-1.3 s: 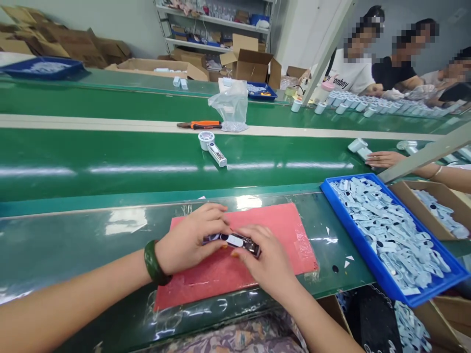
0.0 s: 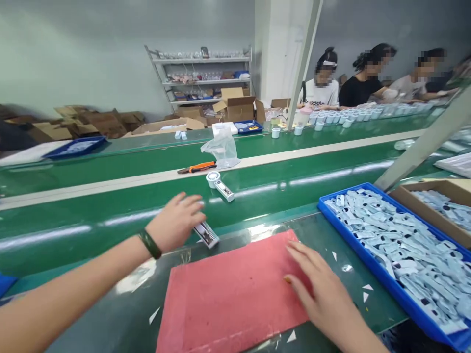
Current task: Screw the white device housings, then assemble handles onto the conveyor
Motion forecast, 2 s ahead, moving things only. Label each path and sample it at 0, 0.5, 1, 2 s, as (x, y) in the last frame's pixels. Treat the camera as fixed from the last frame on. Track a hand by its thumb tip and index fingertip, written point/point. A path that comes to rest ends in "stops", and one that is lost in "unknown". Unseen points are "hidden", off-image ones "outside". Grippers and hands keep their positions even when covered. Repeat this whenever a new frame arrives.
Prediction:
white handheld fan housing: (203, 230) (177, 192) stops
left hand: (192, 223)/(204, 224) (201, 246)/(225, 239) (234, 312)/(253, 306) (212, 281)/(218, 264)
right hand: (291, 277)/(284, 250) (377, 230)/(377, 225) unknown

